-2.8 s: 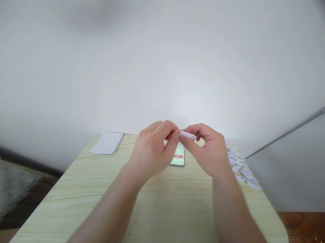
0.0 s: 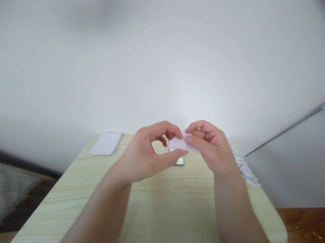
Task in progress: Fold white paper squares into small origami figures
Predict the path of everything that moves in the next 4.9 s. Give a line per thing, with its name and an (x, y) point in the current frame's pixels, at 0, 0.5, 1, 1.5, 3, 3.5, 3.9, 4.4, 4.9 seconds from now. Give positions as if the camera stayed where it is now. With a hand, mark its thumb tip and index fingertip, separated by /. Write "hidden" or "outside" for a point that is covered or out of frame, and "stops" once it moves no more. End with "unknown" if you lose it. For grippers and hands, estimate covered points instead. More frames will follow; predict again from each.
folded white origami paper: (183, 143) (183, 141) (182, 138) (183, 137) (183, 132) (183, 137) (181, 130) (183, 129) (184, 132)
left hand: (184, 149)/(184, 141) (184, 145)/(182, 142) (180, 138)/(176, 137) (180, 140)/(176, 136) (180, 141)/(176, 138) (178, 140)/(171, 135) (176, 135)/(169, 130) (176, 133)/(173, 126) (176, 135)/(176, 128)
right hand: (186, 137)/(187, 133) (187, 135)/(188, 135) (182, 150)/(183, 136) (181, 147)/(183, 136) (186, 137)/(190, 136) (190, 140)/(193, 127) (192, 131)/(193, 130) (193, 130)/(198, 125) (185, 135)/(183, 138)

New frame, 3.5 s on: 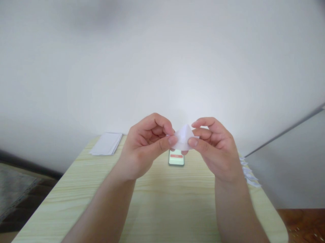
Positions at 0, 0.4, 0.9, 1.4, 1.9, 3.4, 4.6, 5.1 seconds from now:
folded white origami paper: (184, 138) (182, 131) (184, 129) (185, 132) (186, 130) (180, 131) stops
left hand: (180, 140)/(172, 136) (177, 136)/(170, 131) (177, 133)/(173, 126) (177, 135)/(177, 128) (178, 134)/(176, 137) (176, 137)/(173, 138) (179, 138)/(175, 134) (178, 138)/(177, 137)
right hand: (191, 141)/(194, 127) (193, 132)/(194, 130) (194, 131)/(199, 126) (186, 136)/(184, 138) (188, 132)/(186, 136) (182, 138)/(185, 135) (187, 138)/(185, 132) (187, 137)/(185, 132)

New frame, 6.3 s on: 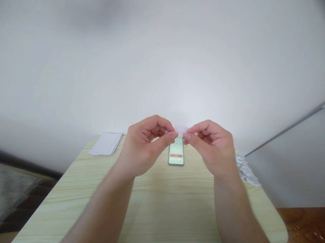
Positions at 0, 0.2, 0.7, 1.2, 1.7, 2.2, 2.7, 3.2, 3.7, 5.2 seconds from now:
left hand: (179, 136)/(173, 134) (177, 134)/(172, 134) (179, 139)/(173, 134) (178, 138)/(173, 134) (175, 133)/(172, 132) (177, 137)/(175, 133) (178, 136)/(177, 135) (176, 134)/(173, 133) (172, 133)/(171, 131) (178, 132)/(176, 130)
right hand: (185, 135)/(189, 133) (186, 136)/(191, 135) (183, 139)/(188, 123) (186, 135)/(190, 125) (187, 142)/(189, 135) (187, 135)/(192, 124) (185, 135)/(191, 128) (189, 136)/(190, 126) (190, 135)/(191, 124) (184, 139)/(188, 123)

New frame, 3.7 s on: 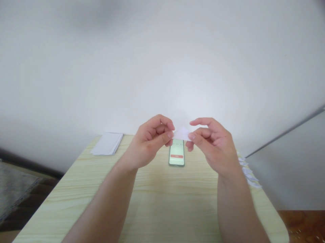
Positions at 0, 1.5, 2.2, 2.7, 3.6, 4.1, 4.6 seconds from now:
folded white origami paper: (183, 134) (183, 134) (188, 136) (190, 141) (189, 148) (183, 139) (182, 141)
left hand: (174, 133)/(173, 131) (180, 132)/(178, 131) (184, 132)/(185, 131) (185, 135)/(187, 132) (183, 137)/(183, 139) (180, 132)/(176, 136) (180, 134)/(178, 136)
right hand: (191, 135)/(192, 125) (185, 140)/(189, 123) (190, 135)/(192, 127) (187, 136)/(191, 132) (185, 145)/(185, 143) (189, 137)/(183, 135) (186, 139)/(187, 143)

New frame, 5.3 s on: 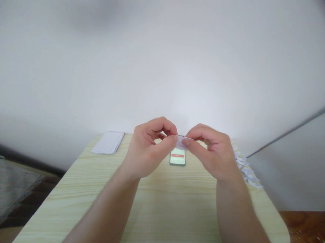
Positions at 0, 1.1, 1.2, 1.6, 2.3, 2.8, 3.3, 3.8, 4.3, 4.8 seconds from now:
folded white origami paper: (181, 142) (186, 135) (186, 134) (185, 135) (184, 136) (185, 141) (184, 138) (184, 142) (180, 135) (183, 208)
left hand: (176, 137)/(175, 140) (179, 142)/(184, 143) (179, 141)/(184, 143) (181, 143)/(183, 146) (174, 135)/(180, 134) (177, 144)/(185, 140) (180, 140)/(181, 135) (183, 138)/(182, 139) (180, 135)/(179, 132) (182, 204)/(181, 193)
right hand: (185, 141)/(186, 146) (188, 135)/(189, 137) (186, 139)/(188, 138) (187, 140)/(188, 141) (192, 136)/(189, 130) (189, 138)/(190, 133) (188, 135)/(188, 131) (186, 141)/(190, 143) (182, 140)/(189, 145) (192, 206)/(189, 192)

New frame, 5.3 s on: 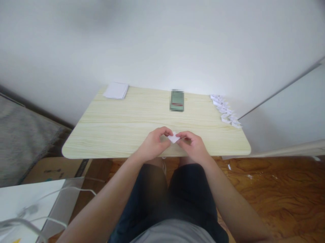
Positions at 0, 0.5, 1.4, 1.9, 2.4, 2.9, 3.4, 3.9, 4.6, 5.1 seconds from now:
left hand: (171, 140)/(174, 136) (169, 142)/(169, 143) (168, 139)/(168, 140) (168, 138)/(167, 140) (167, 137)/(168, 137) (166, 137)/(169, 139) (167, 138)/(168, 139) (170, 139)/(175, 137) (176, 138)/(174, 136) (171, 140)/(175, 141)
right hand: (179, 140)/(177, 136) (176, 143)/(175, 143) (176, 138)/(176, 140) (175, 136)/(177, 139) (175, 137)/(177, 139) (178, 138)/(176, 138) (174, 139)/(176, 137) (178, 140)/(181, 139) (179, 139)/(180, 139) (180, 142)/(177, 143)

